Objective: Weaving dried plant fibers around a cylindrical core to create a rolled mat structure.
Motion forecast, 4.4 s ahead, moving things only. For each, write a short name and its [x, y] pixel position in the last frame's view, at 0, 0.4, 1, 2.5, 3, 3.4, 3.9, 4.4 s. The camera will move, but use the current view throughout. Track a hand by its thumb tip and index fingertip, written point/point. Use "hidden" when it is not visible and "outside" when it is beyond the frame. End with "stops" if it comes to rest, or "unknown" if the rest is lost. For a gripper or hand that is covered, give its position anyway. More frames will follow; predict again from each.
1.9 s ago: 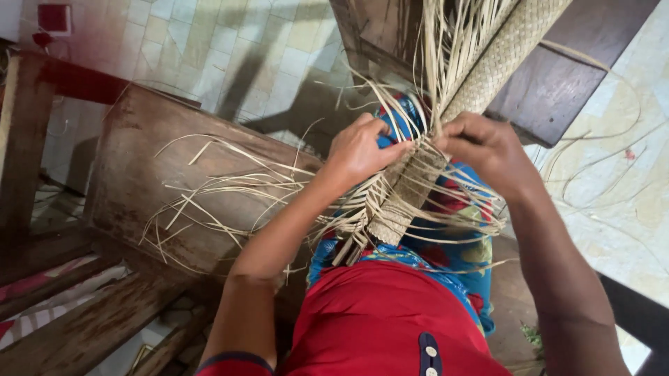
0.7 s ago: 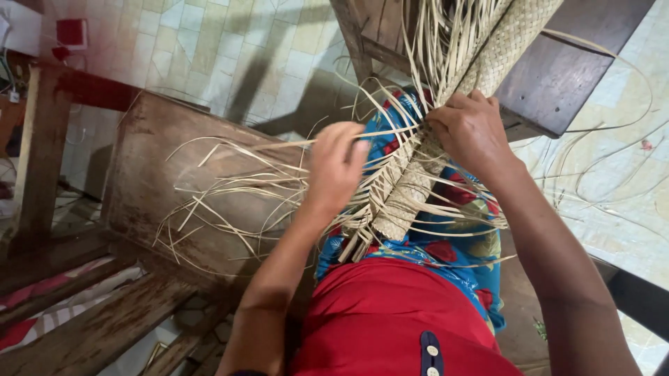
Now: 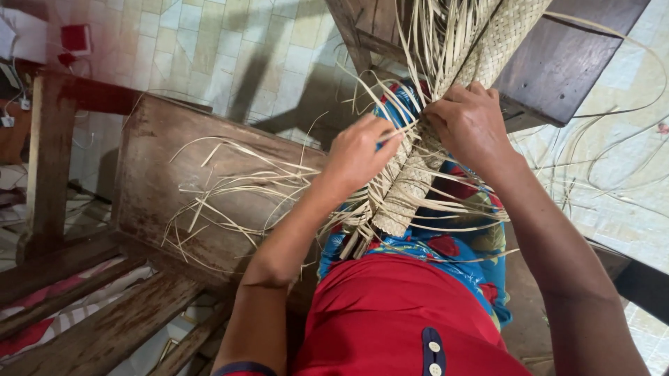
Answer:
left hand: [400, 143]/[394, 138] [399, 142]/[388, 149] [395, 145]/[397, 141] [395, 143]/[399, 132] [401, 139]/[405, 136] [405, 135]/[403, 135] [408, 140]/[409, 129] [414, 133]/[411, 132]
right hand: [427, 117]/[428, 115] [431, 116]/[431, 115] [409, 121]/[414, 121] [402, 105]/[416, 111] [422, 137]/[420, 141] [419, 147]/[435, 141] [423, 110]/[414, 117] [423, 128]/[434, 124]

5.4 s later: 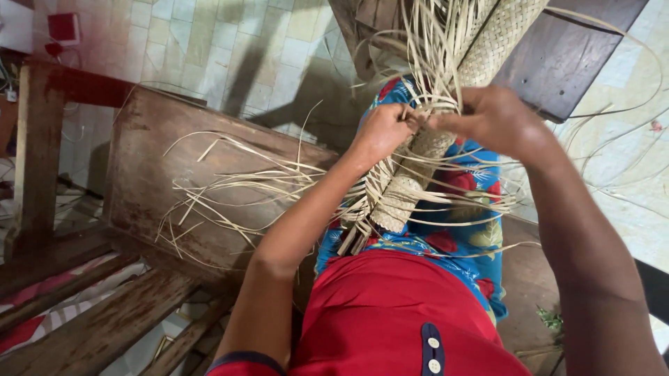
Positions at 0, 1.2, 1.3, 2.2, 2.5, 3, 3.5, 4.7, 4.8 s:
left hand: [416, 123]/[416, 127] [418, 108]/[412, 119] [428, 111]/[418, 123] [428, 112]/[422, 98] [412, 109]/[411, 112] [427, 110]/[419, 113] [416, 107]/[417, 103] [410, 167]/[381, 162] [406, 164]/[389, 164]
right hand: [435, 127]/[451, 128] [442, 111]/[446, 117] [439, 122]/[465, 121] [441, 86]/[444, 92] [429, 96]/[451, 93] [414, 147]/[428, 111] [433, 171]/[459, 122] [446, 177]/[460, 162] [451, 174]/[463, 157]

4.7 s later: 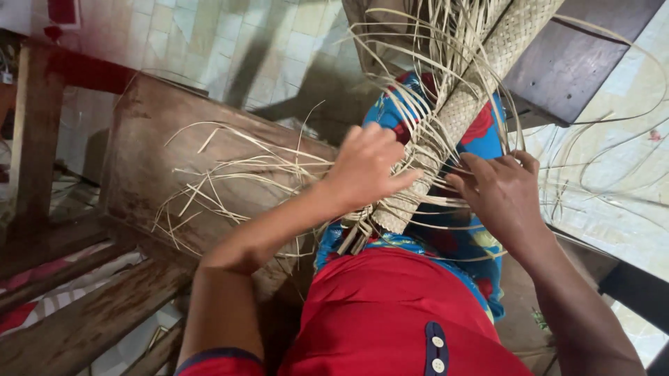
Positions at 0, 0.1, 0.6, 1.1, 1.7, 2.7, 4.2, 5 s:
left hand: [415, 167]/[386, 161] [411, 163]/[394, 163] [320, 162]/[320, 169] [301, 122]/[300, 114] [431, 103]/[419, 104] [367, 142]/[365, 145] [399, 131]/[397, 138] [408, 130]/[410, 131]
right hand: [450, 178]/[464, 163] [455, 175]/[467, 159] [527, 193]/[529, 195] [525, 268]/[538, 237] [519, 133]/[523, 125] [362, 224]/[347, 203] [403, 104]/[413, 108] [418, 145]/[433, 141]

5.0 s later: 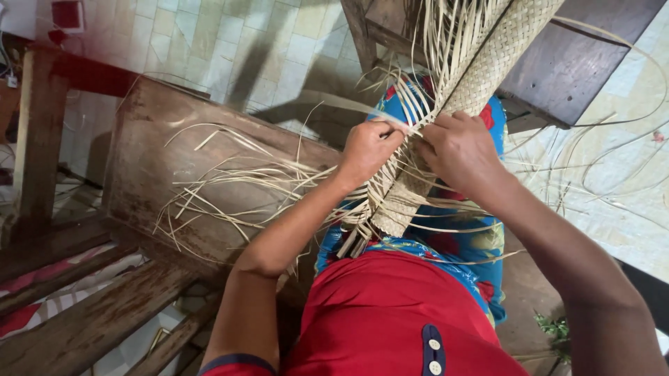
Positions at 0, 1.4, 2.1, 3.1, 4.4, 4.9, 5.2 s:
left hand: [406, 133]/[408, 135] [417, 131]/[411, 125] [422, 127]/[415, 129] [415, 115]/[415, 122] [429, 111]/[413, 120] [419, 112]/[414, 115] [439, 100]/[421, 115]
right hand: [416, 148]/[432, 145] [424, 71]/[430, 87] [430, 125]/[444, 124] [437, 97]/[443, 105] [446, 125]/[475, 141] [440, 76]/[466, 101] [464, 101]/[471, 96]

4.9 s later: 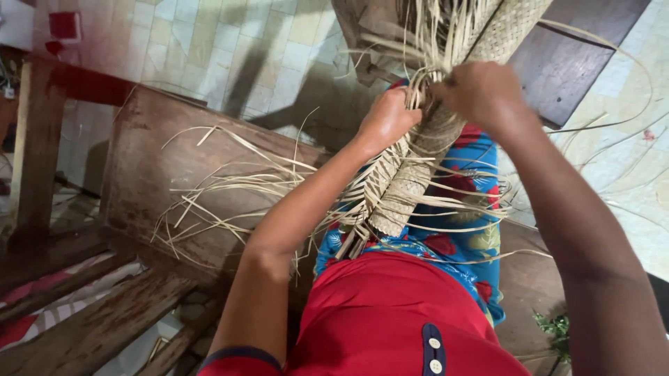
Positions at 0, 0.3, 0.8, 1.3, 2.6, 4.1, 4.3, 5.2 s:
rolled woven straw mat with loose fiber ends: [443, 119] [444, 117] [446, 115] [448, 114] [447, 116] [426, 147] [427, 150] [421, 153]
left hand: [413, 114]/[409, 117] [432, 102]/[416, 117] [418, 106]/[417, 111] [299, 1]/[295, 6] [414, 94]/[414, 100] [384, 244]/[388, 192] [413, 205]/[412, 148] [413, 274]/[427, 233]
right hand: [433, 78]/[459, 102] [457, 102]/[464, 97] [407, 142]/[426, 101] [487, 180]/[507, 158] [506, 161]/[522, 144] [509, 168]/[528, 146] [503, 178]/[522, 157] [472, 221]/[487, 190]

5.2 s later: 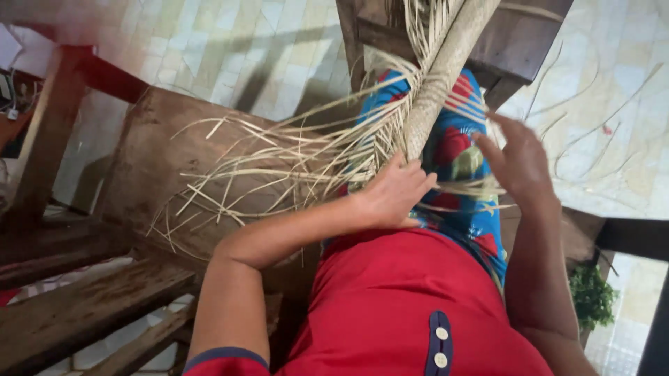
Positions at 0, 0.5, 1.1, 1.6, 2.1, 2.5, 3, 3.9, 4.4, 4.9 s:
rolled woven straw mat with loose fiber ends: [429, 96] [428, 97] [429, 106] [431, 112] [424, 113] [418, 135] [423, 135] [421, 137] [422, 138] [416, 140]
left hand: [426, 215]/[436, 173] [404, 173]/[414, 159] [198, 178]/[207, 186] [169, 177]/[145, 185] [387, 206]/[403, 171] [366, 221]/[380, 189] [398, 112]/[390, 129] [387, 87]/[376, 100] [388, 132]/[383, 141] [381, 136]/[386, 132]
right hand: [477, 136]/[485, 115] [448, 222]/[459, 201] [470, 199]/[461, 183] [426, 147]/[424, 152] [398, 152]/[396, 155] [378, 176]/[381, 174] [385, 174]/[391, 173] [388, 173]/[393, 175] [407, 161]/[419, 178] [411, 144]/[413, 143]

